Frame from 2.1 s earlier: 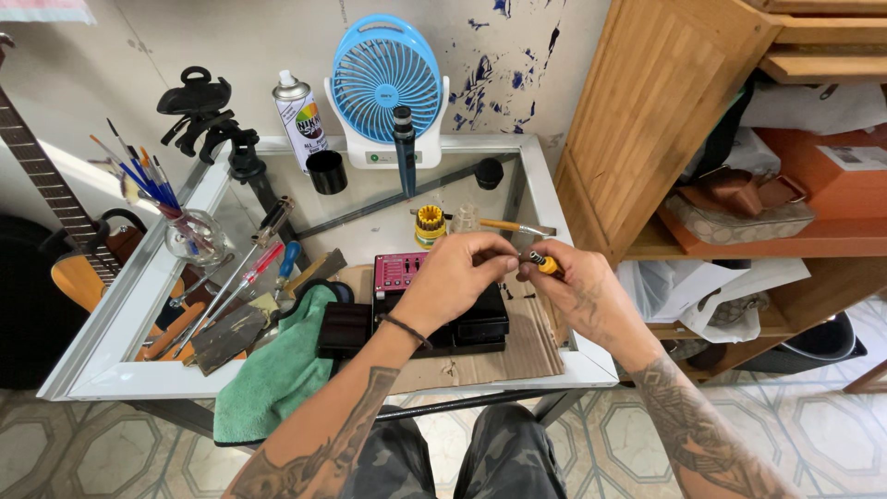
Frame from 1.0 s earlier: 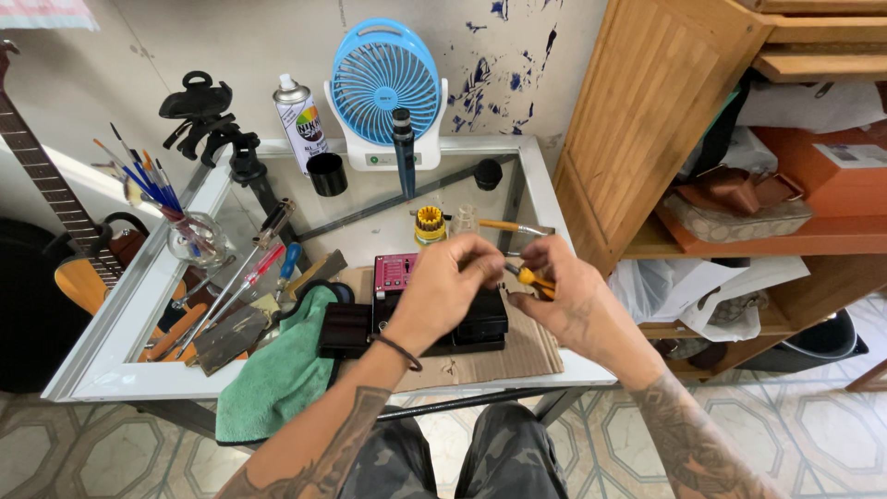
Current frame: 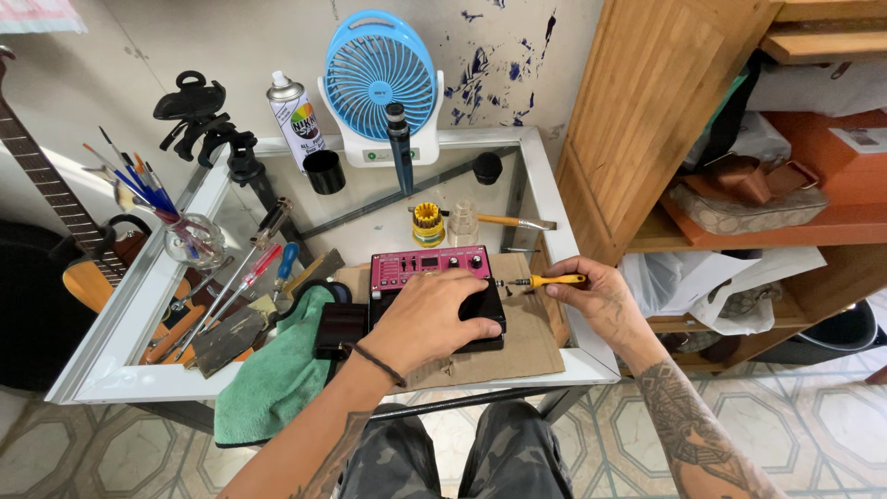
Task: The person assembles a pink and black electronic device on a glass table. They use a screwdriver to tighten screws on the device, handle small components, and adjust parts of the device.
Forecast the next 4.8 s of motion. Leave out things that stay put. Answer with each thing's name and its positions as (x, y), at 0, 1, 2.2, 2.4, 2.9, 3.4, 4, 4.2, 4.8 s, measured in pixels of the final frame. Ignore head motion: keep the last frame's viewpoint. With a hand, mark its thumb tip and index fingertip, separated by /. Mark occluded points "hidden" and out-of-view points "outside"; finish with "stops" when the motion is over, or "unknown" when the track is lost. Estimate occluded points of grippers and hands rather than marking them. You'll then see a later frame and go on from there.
right hand: (548, 291)/(545, 277) (545, 288)/(545, 276) (535, 291)/(537, 292) (534, 297)/(545, 278) (533, 289)/(537, 278) (542, 293)/(532, 271) (531, 288)/(534, 283) (531, 294)/(532, 274) (530, 288)/(526, 277)

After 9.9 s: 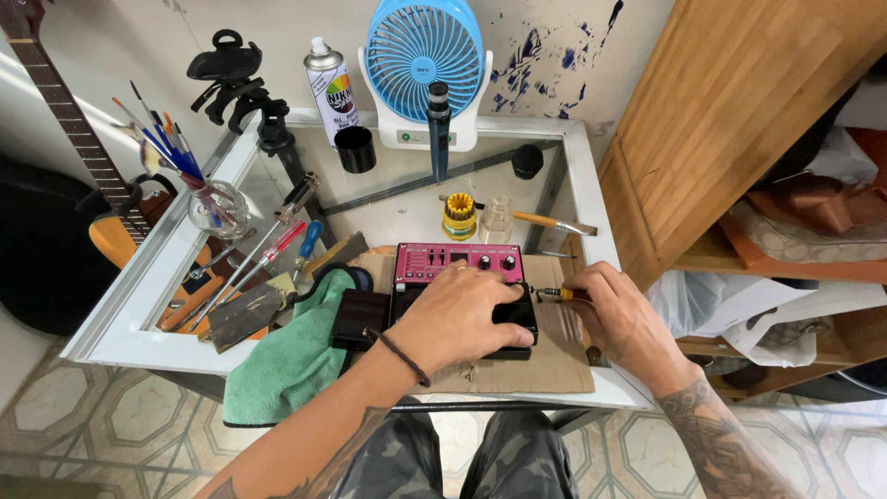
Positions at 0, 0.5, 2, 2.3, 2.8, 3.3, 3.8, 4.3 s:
right hand: (572, 310)/(571, 288) (566, 298)/(556, 286) (562, 287)/(566, 304) (576, 305)/(580, 287) (566, 296)/(559, 279) (570, 298)/(572, 282) (565, 306)/(568, 287) (563, 286)/(563, 293)

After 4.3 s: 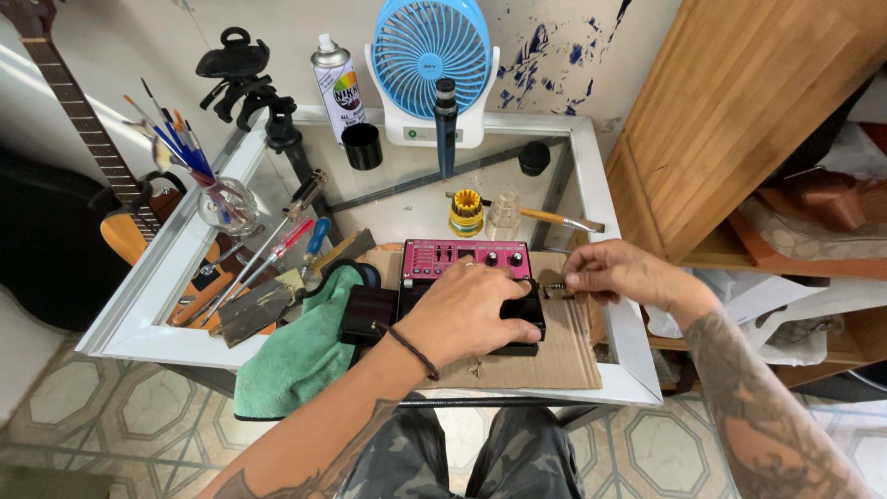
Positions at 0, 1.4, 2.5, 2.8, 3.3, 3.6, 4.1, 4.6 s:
right hand: (568, 283)/(568, 290) (577, 295)/(576, 280) (571, 306)/(580, 282) (582, 287)/(580, 270) (567, 278)/(571, 290) (579, 298)/(585, 286) (564, 299)/(575, 277) (567, 283)/(562, 278)

